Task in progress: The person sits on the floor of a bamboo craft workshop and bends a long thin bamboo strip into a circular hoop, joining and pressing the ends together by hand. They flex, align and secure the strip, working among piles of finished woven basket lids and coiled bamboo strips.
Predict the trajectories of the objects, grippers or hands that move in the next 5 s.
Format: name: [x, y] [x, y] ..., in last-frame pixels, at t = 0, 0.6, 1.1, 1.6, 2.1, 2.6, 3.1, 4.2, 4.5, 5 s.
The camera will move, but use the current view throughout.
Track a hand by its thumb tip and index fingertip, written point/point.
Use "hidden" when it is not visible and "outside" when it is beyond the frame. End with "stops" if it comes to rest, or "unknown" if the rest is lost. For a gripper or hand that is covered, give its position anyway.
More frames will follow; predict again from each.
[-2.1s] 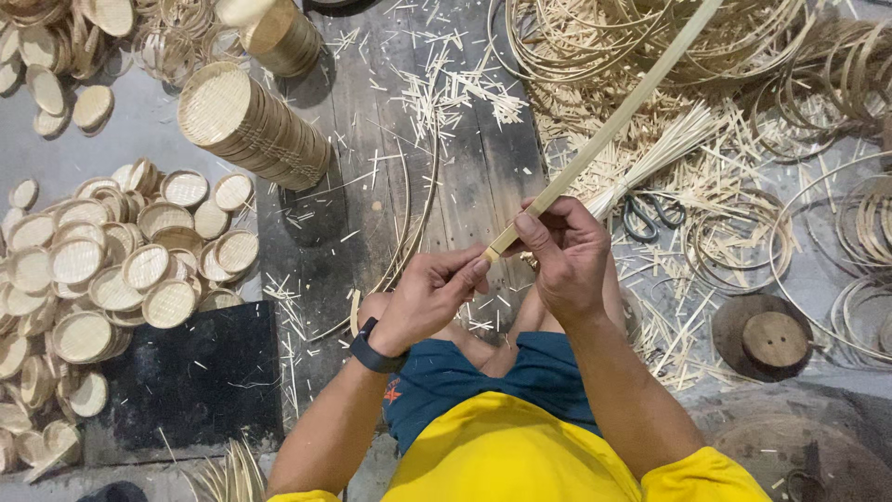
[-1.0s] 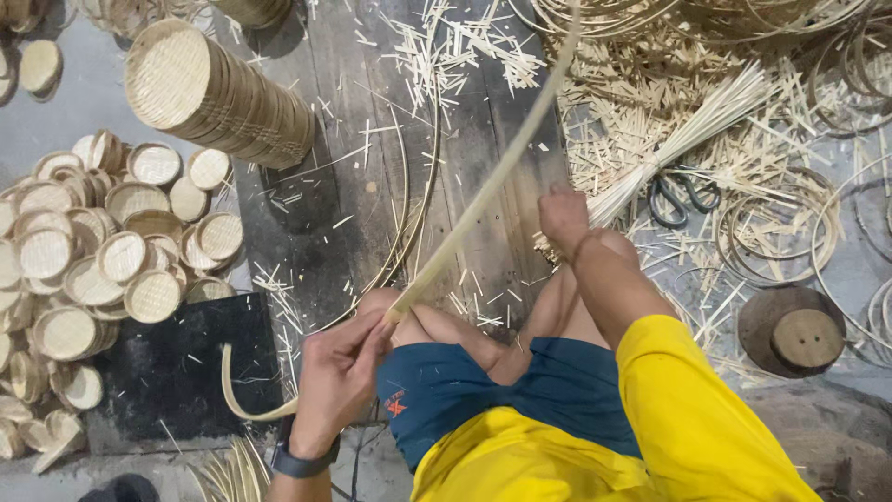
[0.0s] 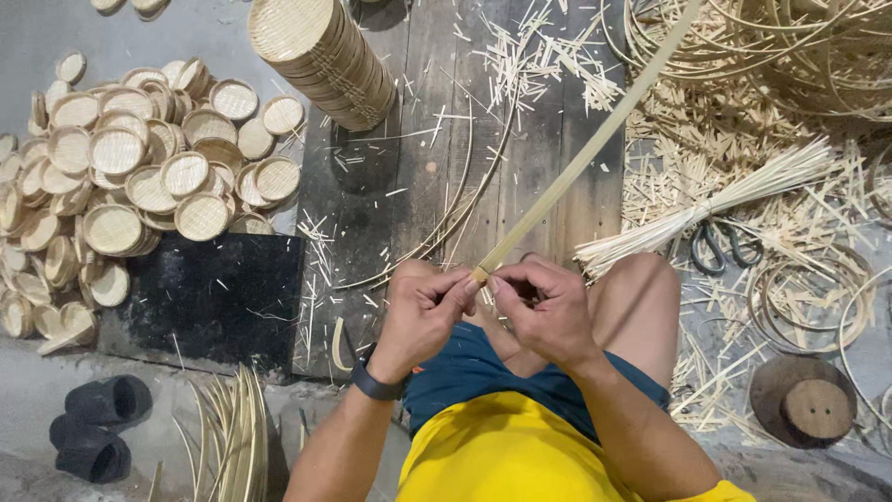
long flat bamboo strip: [482, 272] [490, 276] [500, 242] [555, 316] [518, 267] [554, 307] [517, 261] [521, 258] [525, 236] [524, 230]
thin pale bamboo binding strip: [493, 283] [506, 277] [518, 276] [514, 266] [447, 205] [527, 176] [444, 200] [525, 252] [543, 248] [469, 209]
left hand: [474, 280]/[479, 294] [478, 284]/[479, 266] [493, 249]/[496, 258] [538, 323]/[555, 314] [513, 266]/[517, 264] [531, 314]/[548, 310] [506, 269]/[523, 259] [510, 258]/[524, 259] [501, 252]/[511, 255] [507, 253]/[522, 239]
right hand: [496, 287]/[496, 281] [529, 263]/[532, 247] [542, 307]/[537, 311] [518, 202]/[513, 220] [517, 257]/[518, 245] [530, 197]/[527, 212] [525, 272]/[522, 248] [518, 258]/[518, 244] [533, 252]/[537, 245] [520, 265]/[514, 246]

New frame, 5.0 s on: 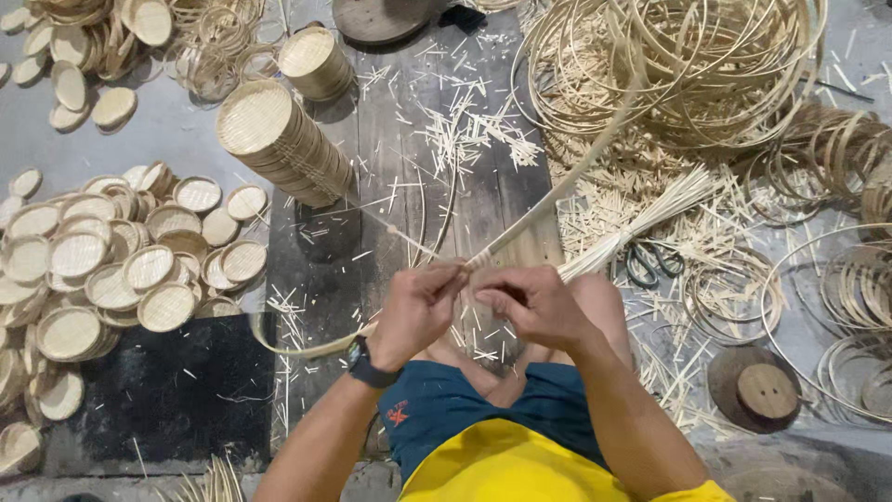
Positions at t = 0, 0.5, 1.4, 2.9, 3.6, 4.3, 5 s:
long flat bamboo strip: [474, 262] [469, 239] [462, 253] [518, 270] [527, 272] [531, 280] [534, 285]
thin pale bamboo binding strip: [425, 250] [512, 222] [465, 242] [517, 288] [541, 205] [519, 204] [514, 202]
left hand: [464, 284]/[474, 269] [468, 255]/[463, 222] [465, 253]/[471, 253] [511, 251]/[523, 259] [517, 268]/[525, 292] [525, 273]/[519, 304] [528, 282]/[517, 315]
right hand: [475, 290]/[468, 275] [479, 242]/[465, 239] [465, 241]/[466, 240] [519, 247]/[503, 252] [512, 206]/[510, 229] [496, 209]/[509, 229] [505, 214]/[519, 226]

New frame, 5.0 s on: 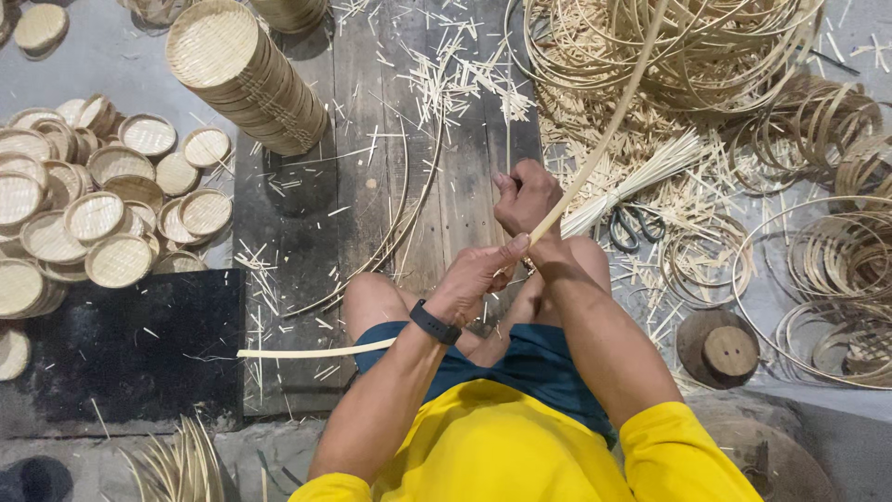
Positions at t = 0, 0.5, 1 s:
long flat bamboo strip: [527, 244] [418, 150] [477, 197]
thin pale bamboo binding strip: [509, 156] [527, 139] [436, 170]
left hand: [521, 240]/[507, 274] [444, 162]/[424, 148] [494, 206]/[475, 198]
right hand: [499, 168]/[512, 182] [524, 135]/[511, 154] [409, 166]/[416, 173]

